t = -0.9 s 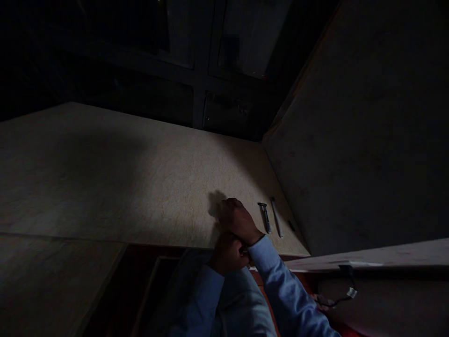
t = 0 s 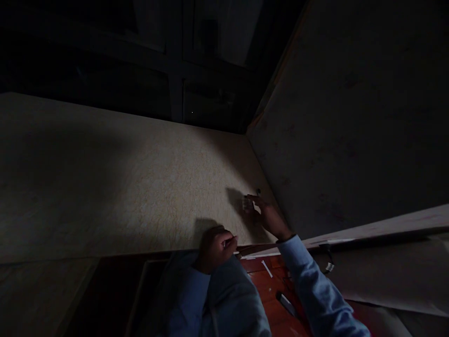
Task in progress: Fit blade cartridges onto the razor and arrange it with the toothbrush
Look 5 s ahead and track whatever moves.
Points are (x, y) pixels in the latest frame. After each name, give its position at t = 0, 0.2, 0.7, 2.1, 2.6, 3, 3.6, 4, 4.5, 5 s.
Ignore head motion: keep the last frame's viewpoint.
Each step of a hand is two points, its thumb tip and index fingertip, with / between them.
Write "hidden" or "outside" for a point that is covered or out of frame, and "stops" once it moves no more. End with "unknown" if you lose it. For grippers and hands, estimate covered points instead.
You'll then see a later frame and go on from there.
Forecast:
left hand: (235, 238)/(227, 250) (236, 237)/(228, 249) (236, 236)/(228, 249) (236, 234)/(228, 247) (235, 235)/(227, 247) (229, 231)/(224, 245) (199, 220)/(195, 234) stops
right hand: (249, 209)/(245, 198) (271, 203)/(267, 196) unknown

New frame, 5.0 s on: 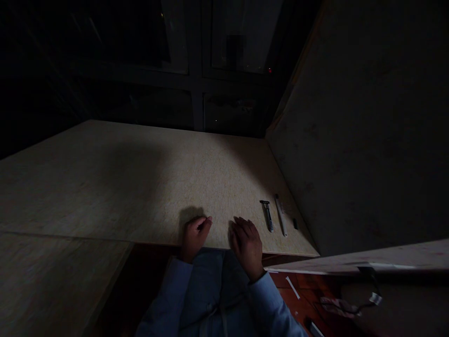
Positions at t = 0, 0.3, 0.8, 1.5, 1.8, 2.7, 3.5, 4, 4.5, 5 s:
clear plastic cartridge case: hidden hidden hidden hidden hidden (272, 197) (244, 217) stops
blade cartridge with green strip: (295, 224) (295, 224) (295, 224) (295, 224) hidden hidden hidden hidden (292, 219) (245, 218)
left hand: (210, 219)/(208, 230) (211, 219)/(209, 230) (211, 219)/(210, 230) (210, 220)/(209, 230) (211, 220)/(210, 231) (211, 220)/(210, 229) (211, 221)/(209, 231) (212, 221)/(211, 229) (212, 220)/(211, 229) (248, 227)/(242, 222)
right hand: (233, 232)/(230, 223) (233, 233)/(230, 224) (234, 233)/(231, 224) (264, 232)/(259, 226) (297, 225)/(294, 216) (282, 213)/(281, 196) (290, 225)/(281, 212) (301, 229)/(287, 217) (290, 224)/(289, 212) (246, 219)/(247, 207)

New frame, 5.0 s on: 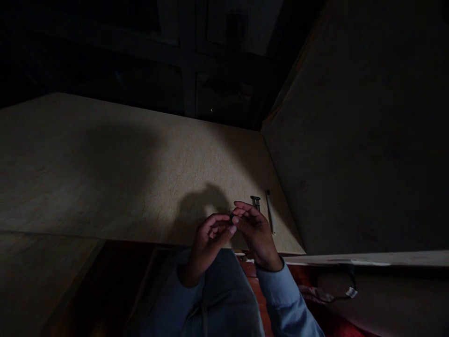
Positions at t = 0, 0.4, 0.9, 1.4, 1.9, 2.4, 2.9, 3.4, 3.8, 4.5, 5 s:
clear plastic cartridge case: (232, 214) (232, 214) (232, 214) (231, 214) (230, 214) (229, 213) (229, 213) (230, 213) (230, 214) (193, 200) (142, 192)
blade cartridge with green strip: (232, 217) (229, 218) (235, 224) (233, 225) (236, 219) (231, 214) (231, 214) (231, 215) (231, 215) (194, 202) (144, 193)
left hand: (236, 228)/(230, 221) (227, 222)/(227, 219) (232, 222)/(235, 222) (232, 222)/(234, 225) (232, 218)/(229, 210) (233, 225)/(233, 202) (232, 223)/(232, 205) (230, 223)/(232, 206) (231, 223)/(232, 207) (193, 208)/(193, 195) (142, 197)/(144, 188)
right hand: (234, 219)/(236, 204) (233, 227)/(235, 212) (232, 232)/(237, 221) (237, 230)/(232, 222) (238, 222)/(231, 216) (235, 217)/(231, 214) (235, 218)/(229, 214) (234, 222)/(231, 223) (235, 225)/(229, 218) (276, 227)/(275, 220) (274, 227)/(276, 220)

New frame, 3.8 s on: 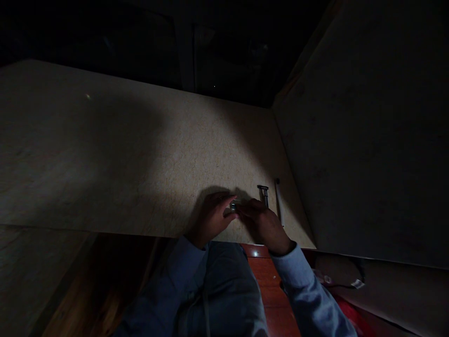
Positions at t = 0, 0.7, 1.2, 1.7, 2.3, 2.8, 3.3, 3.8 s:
silver razor handle: (265, 200) (265, 200) (265, 200) (265, 200) (265, 200) (265, 200) (262, 199) (200, 200)
white toothbrush: (279, 201) (279, 201) (280, 203) (280, 202) (278, 203) (273, 205) (270, 204) (240, 199)
clear plastic cartridge case: (234, 206) (193, 189) (137, 180) (133, 182) (169, 187) (175, 189) stops
blade cartridge with green strip: (235, 207) (194, 191) (138, 181) (133, 182) (169, 188) (174, 190) stops
blade cartridge with green strip: (262, 187) (262, 187) (262, 187) (262, 187) (262, 187) (262, 187) (260, 185) (203, 184)
left hand: (235, 214)/(237, 197) (193, 197)/(193, 183) (136, 185)/(139, 175) (132, 189)/(133, 172) (167, 194)/(169, 179) (208, 199)/(207, 184) (262, 202)/(262, 194) (200, 202)/(200, 192)
right hand: (239, 217)/(234, 209) (286, 222)/(284, 212) (284, 220)/(284, 211) (279, 217)/(284, 208) (279, 218)/(282, 207) (276, 217)/(276, 209) (273, 219)/(273, 210) (239, 214)/(237, 206)

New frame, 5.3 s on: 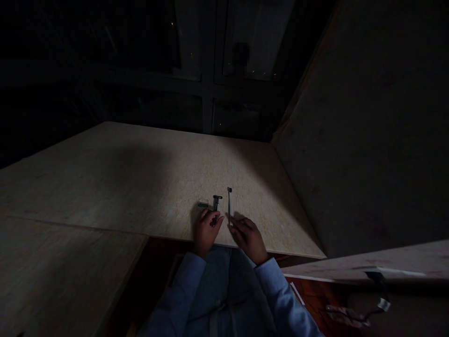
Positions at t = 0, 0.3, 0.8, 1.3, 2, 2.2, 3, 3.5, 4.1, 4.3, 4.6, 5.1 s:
silver razor handle: (215, 208) (215, 212) (215, 212) (215, 212) (215, 209) (209, 210) (216, 216) (227, 222) (229, 223) (229, 230) (226, 234) (226, 237)
blade cartridge with green strip: (217, 197) (218, 198) (218, 198) (218, 198) (223, 195) (212, 192) (213, 201) (231, 210) (238, 217) (240, 224) (236, 227) (235, 231)
left hand: (222, 216)/(221, 215) (205, 211)/(206, 215) (212, 217)/(210, 223) (213, 217)/(212, 224) (215, 217)/(213, 217) (209, 218)/(209, 217) (227, 222)/(222, 213) (233, 222)/(226, 223) (234, 222)/(233, 224) (231, 222)/(230, 234) (227, 224)/(225, 238) (228, 229)/(225, 244)
right hand: (233, 229)/(230, 218) (240, 227)/(235, 230) (239, 228)/(237, 234) (238, 229)/(237, 235) (238, 229)/(237, 234) (238, 229)/(237, 234) (238, 229)/(238, 235) (238, 229)/(238, 236) (245, 224)/(242, 217) (242, 230)/(239, 218) (236, 237)/(234, 221) (235, 241)/(233, 226)

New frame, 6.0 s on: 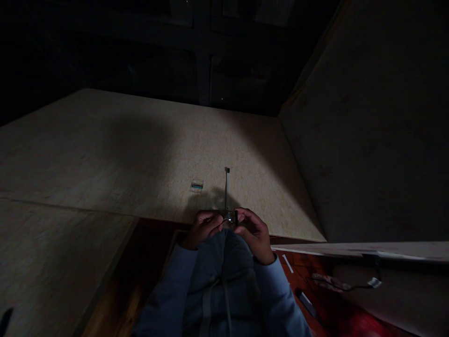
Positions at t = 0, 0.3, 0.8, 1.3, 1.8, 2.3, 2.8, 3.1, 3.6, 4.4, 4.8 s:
silver razor handle: (222, 221) (221, 218) (221, 209) (234, 201) (216, 192) stops
blade cartridge with green strip: (236, 218) (240, 217) (254, 215) (268, 214) (270, 212) (258, 209) (249, 206) stops
left hand: (224, 216)/(219, 230) (221, 215)/(223, 221) (227, 211)/(226, 206) (239, 203)/(234, 199) (219, 193)/(218, 192) (221, 192)/(217, 190) (220, 194)/(218, 191) (219, 195)/(218, 191) stops
right hand: (235, 229)/(235, 212) (237, 227)/(240, 211) (250, 224)/(253, 209) (264, 224)/(268, 211) (266, 219)/(272, 207) (256, 218)/(259, 206) (247, 215)/(251, 202) (245, 213)/(250, 202) (245, 216)/(251, 205) stops

